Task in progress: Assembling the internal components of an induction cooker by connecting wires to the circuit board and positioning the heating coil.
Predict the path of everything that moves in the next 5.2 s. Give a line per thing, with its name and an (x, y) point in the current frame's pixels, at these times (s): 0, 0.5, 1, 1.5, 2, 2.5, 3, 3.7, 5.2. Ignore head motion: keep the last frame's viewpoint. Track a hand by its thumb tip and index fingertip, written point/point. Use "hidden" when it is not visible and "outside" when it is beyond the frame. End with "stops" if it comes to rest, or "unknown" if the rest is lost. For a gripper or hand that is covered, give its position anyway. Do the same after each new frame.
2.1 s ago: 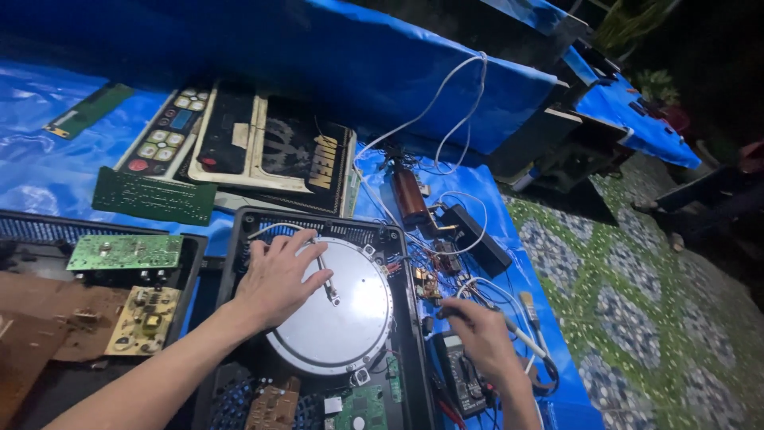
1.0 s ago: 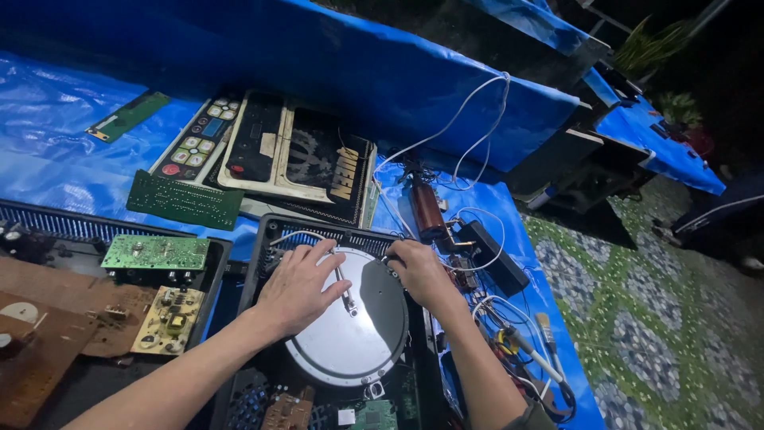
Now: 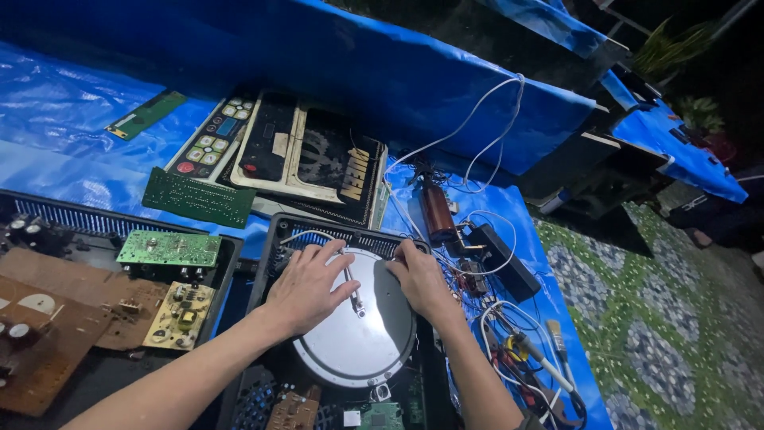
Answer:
left hand: (354, 280)/(353, 258) (355, 280)/(354, 259) (355, 281)/(353, 259) (355, 281)/(353, 260) (356, 281)/(352, 259) (356, 281)/(354, 261) (359, 278)/(357, 257) (392, 260)/(377, 271) (387, 259)/(380, 276)
right hand: (390, 265)/(394, 258) (390, 259)/(397, 259) (395, 259)/(394, 253) (398, 260)/(393, 252) (395, 258)/(392, 252) (395, 256)/(392, 254) (443, 276)/(444, 270) (448, 317)/(446, 322) (426, 270)/(422, 257)

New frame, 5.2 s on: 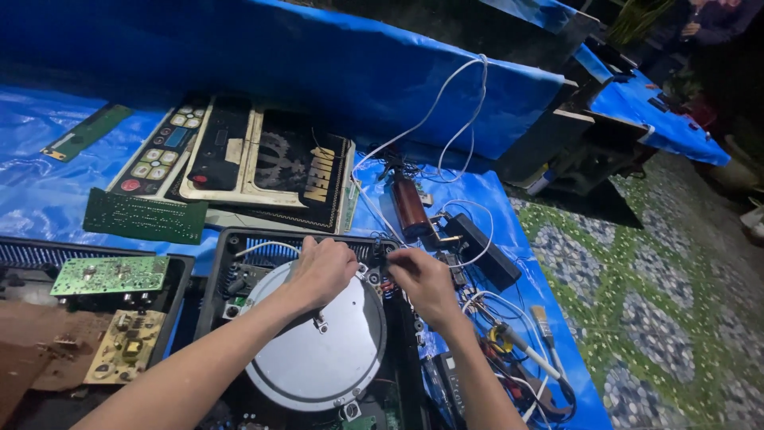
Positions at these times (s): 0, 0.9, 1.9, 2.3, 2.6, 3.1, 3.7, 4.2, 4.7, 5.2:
small black rubber mount: (387, 263) (363, 265) (361, 265) (367, 266) (371, 267) hidden hidden hidden (397, 236) (392, 248)
right hand: (392, 270)/(386, 257) (368, 265)/(363, 258) (362, 263)/(364, 256) (361, 268)/(361, 261) (379, 259)/(368, 253) (367, 271)/(354, 257) (367, 268)/(356, 259) (363, 264)/(358, 256) (397, 234)/(398, 227) (439, 331)/(439, 331)

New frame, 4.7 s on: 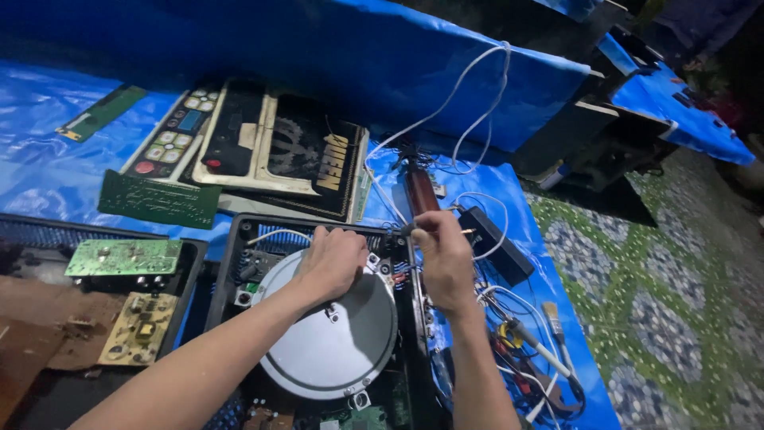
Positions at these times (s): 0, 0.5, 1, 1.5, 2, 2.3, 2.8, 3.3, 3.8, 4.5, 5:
small black rubber mount: (412, 229) (406, 241) (401, 252) (397, 262) (375, 255) hidden hidden hidden hidden hidden hidden
left hand: (359, 250)/(353, 266) (366, 251)/(359, 266) (364, 252)/(357, 266) (365, 249)/(357, 264) (362, 247)/(356, 264) (358, 245)/(353, 264) (364, 245)/(356, 265) (368, 245)/(358, 263) (359, 246)/(352, 266) (362, 244)/(355, 263) (356, 248)/(359, 245)
right hand: (413, 227)/(413, 220) (451, 326)/(451, 326) (433, 329)/(436, 315) (399, 270)/(398, 254) (382, 259)/(374, 243) (378, 257)/(372, 246) (376, 260)/(373, 255) (370, 257)/(371, 249) (374, 258)/(376, 253) (377, 265)/(367, 249) (376, 264)/(364, 253)

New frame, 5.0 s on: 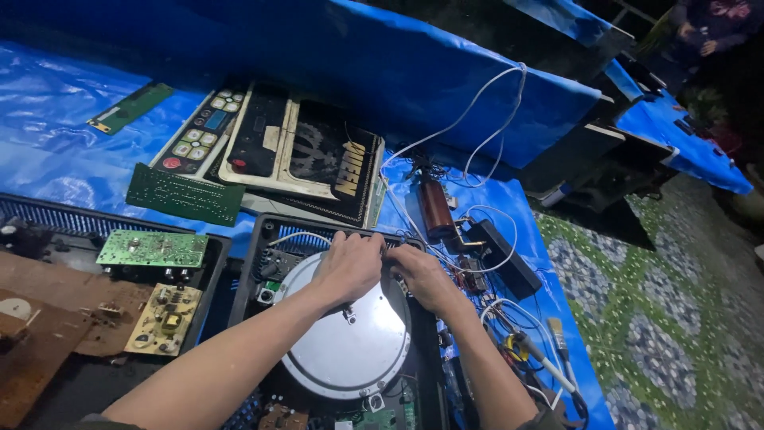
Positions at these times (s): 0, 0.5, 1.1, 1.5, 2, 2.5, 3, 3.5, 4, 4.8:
small black rubber mount: hidden (457, 274) (389, 403) (386, 401) hidden hidden hidden hidden hidden hidden
left hand: (375, 253)/(377, 250) (373, 259)/(373, 251) (375, 257)/(379, 257) (377, 257)/(376, 271) (389, 264)/(388, 259) (386, 254)/(391, 259) (383, 254)/(394, 263) stops
right hand: (392, 270)/(381, 259) (462, 282)/(461, 265) (398, 414)/(394, 392) (394, 410)/(390, 390) (460, 327)/(457, 320) (459, 332)/(453, 320) (462, 329)/(460, 316) (467, 328)/(467, 315) (460, 340)/(459, 338) (446, 342)/(451, 341)

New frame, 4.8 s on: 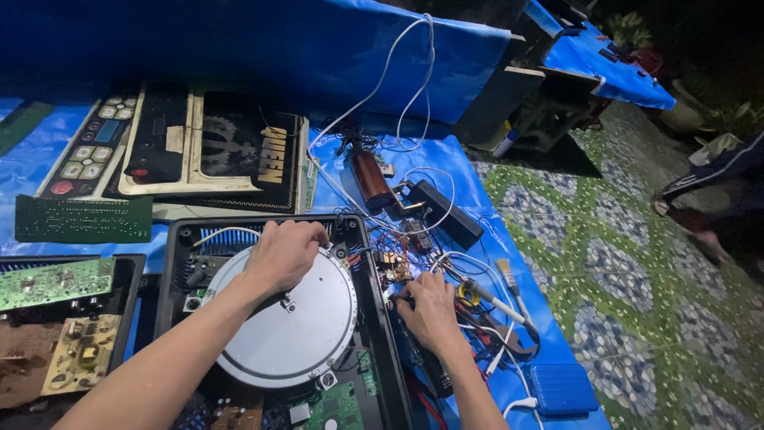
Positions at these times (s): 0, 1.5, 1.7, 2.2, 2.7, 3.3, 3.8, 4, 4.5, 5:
small black rubber mount: hidden hidden hidden hidden hidden (396, 286) (350, 330) (326, 352) (326, 344) (327, 342)
left hand: (314, 239)/(325, 242) (315, 239)/(322, 244) (316, 239)/(323, 243) (313, 234)/(326, 245) (315, 235)/(327, 243) (314, 237)/(323, 244) (217, 260)/(233, 257) (191, 316)/(208, 311) (185, 314)/(193, 285) (200, 301)/(202, 283)
right hand: (398, 304)/(403, 303) (414, 300)/(413, 299) (410, 303)/(412, 303) (395, 280)/(398, 282) (397, 287)/(400, 286) (407, 285)/(406, 276) (360, 330)/(356, 323) (333, 353)/(330, 349) (331, 338)/(331, 336) (330, 337)/(331, 336)

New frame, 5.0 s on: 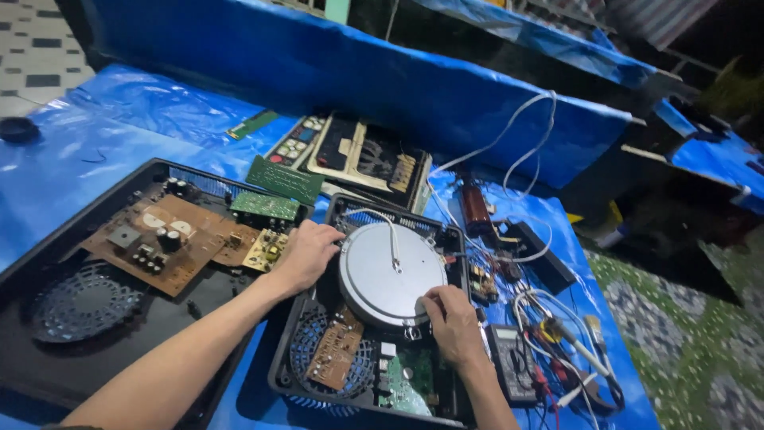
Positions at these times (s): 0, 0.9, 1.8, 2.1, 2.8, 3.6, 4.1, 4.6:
right hand: (426, 300)/(426, 302) (440, 294)/(439, 294) (433, 298)/(432, 299) stops

